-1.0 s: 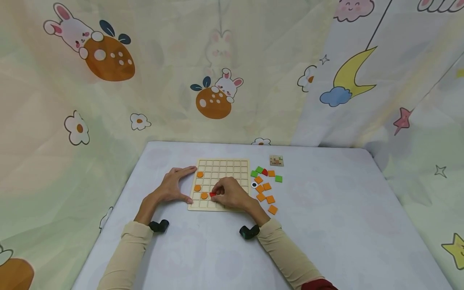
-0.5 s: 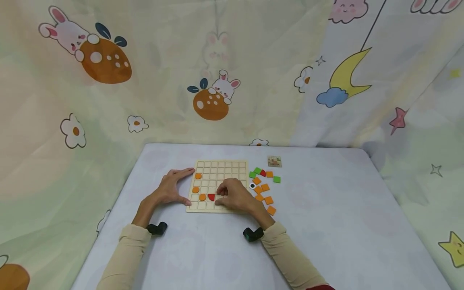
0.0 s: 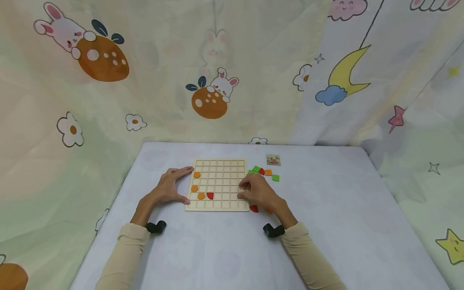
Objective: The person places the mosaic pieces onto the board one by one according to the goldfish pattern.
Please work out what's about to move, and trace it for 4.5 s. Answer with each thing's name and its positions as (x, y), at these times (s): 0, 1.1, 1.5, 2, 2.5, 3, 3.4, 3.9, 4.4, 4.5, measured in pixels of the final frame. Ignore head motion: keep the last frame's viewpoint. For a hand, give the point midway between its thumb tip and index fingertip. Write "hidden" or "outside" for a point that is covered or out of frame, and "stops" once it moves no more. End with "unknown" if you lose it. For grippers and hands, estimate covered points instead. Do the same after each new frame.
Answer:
black and white eye tile: hidden (251, 184) (252, 183) (250, 181) (243, 181) (234, 182) (226, 185) (219, 187) (214, 187) (213, 188)
right hand: (239, 193) (252, 186) (251, 186) (250, 183) (243, 183) (234, 184) (226, 187) (219, 189) (214, 189) (213, 189)

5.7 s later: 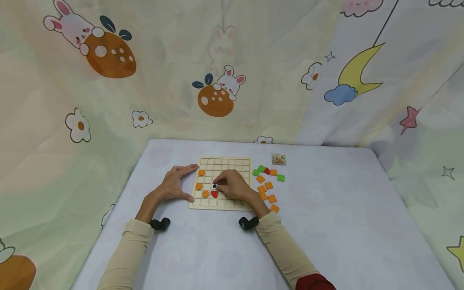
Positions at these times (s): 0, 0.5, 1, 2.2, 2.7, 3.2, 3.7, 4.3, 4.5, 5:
orange square tile: (273, 172) (273, 172) (273, 172) (273, 172) (273, 173) (274, 170) (268, 169) (255, 173) (251, 173) (240, 176)
right hand: (216, 186) (219, 185) (242, 181) (276, 173) (276, 174) (276, 171) (269, 171) (257, 173) (252, 174) (241, 177)

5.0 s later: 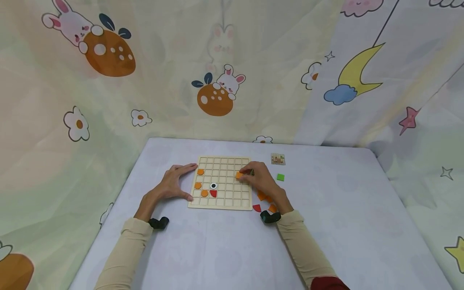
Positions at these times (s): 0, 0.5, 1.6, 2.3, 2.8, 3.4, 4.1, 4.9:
orange square tile: (239, 176) (226, 178) (216, 179) stops
red quarter-circle tile: (266, 170) (266, 170) (266, 170) (266, 170) (266, 170) (266, 168) (268, 168) (243, 166)
right hand: (240, 176) (227, 179) (218, 179) (217, 178) (225, 176) (262, 169) (268, 169) (243, 168)

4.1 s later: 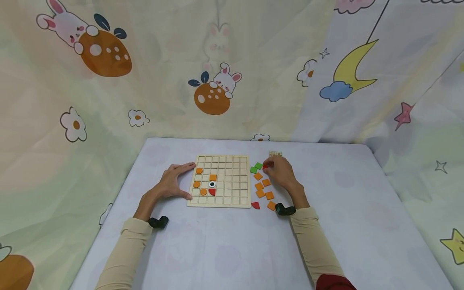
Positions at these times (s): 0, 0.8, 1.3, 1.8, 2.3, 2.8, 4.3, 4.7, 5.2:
red quarter-circle tile: (265, 166) (241, 165) (221, 167) (214, 170) stops
orange square tile: (266, 183) (266, 183) (266, 183) (266, 183) (266, 183) (266, 183) (266, 183) (266, 182) (256, 178)
right hand: (266, 167) (241, 166) (221, 168) (215, 168) (213, 169) (212, 171) (267, 183) (269, 183) (257, 181)

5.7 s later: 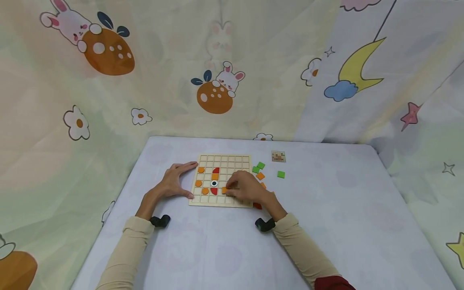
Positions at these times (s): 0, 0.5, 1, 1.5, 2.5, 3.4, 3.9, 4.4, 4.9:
orange square tile: (263, 185) (263, 185) (262, 186) (261, 186) (227, 184) (222, 184) stops
right hand: (227, 192) (221, 195) (235, 186) (265, 187) (229, 185) (223, 184) (230, 178) (261, 178) (257, 177)

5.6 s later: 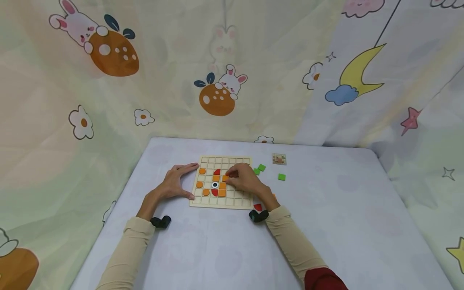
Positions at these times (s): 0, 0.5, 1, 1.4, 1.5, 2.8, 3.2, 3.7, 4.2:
orange square tile: (262, 196) (262, 196) (262, 196) (262, 196) (262, 196) (230, 193) stops
right hand: (227, 179) (226, 179) (242, 179) (263, 196) (264, 198) (229, 195) (244, 193) (273, 198) (272, 196)

